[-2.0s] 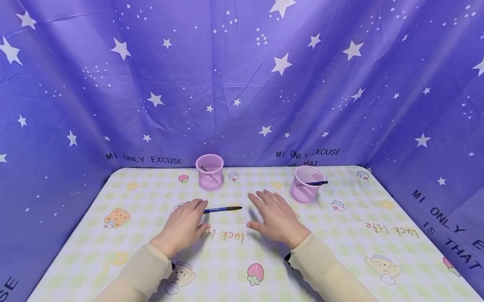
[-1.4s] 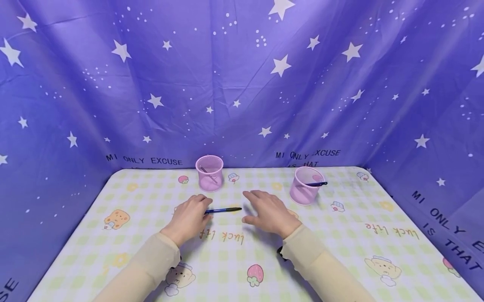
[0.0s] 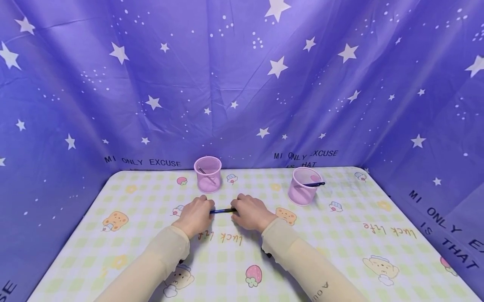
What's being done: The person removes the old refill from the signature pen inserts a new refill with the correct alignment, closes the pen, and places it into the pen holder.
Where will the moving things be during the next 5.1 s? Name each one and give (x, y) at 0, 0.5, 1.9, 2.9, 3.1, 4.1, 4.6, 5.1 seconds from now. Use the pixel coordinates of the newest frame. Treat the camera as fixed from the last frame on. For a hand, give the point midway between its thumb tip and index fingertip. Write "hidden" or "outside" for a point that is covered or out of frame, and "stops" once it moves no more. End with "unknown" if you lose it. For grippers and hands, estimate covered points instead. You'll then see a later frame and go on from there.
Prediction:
left hand: (218, 216) (216, 215) (219, 213) (223, 211) (223, 210) (225, 212) stops

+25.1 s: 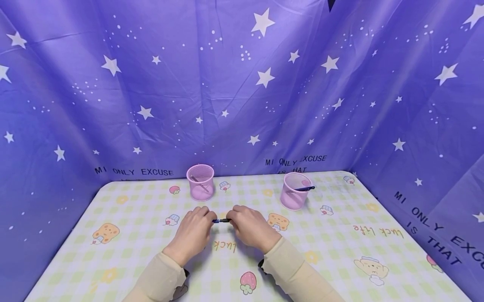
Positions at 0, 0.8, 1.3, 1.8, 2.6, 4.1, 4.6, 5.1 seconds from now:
blue pen barrel: (215, 221) (214, 221) (212, 221) (211, 220) (208, 220) (202, 218) stops
left hand: (218, 223) (217, 223) (216, 223) (214, 223) (212, 223) (205, 222) stops

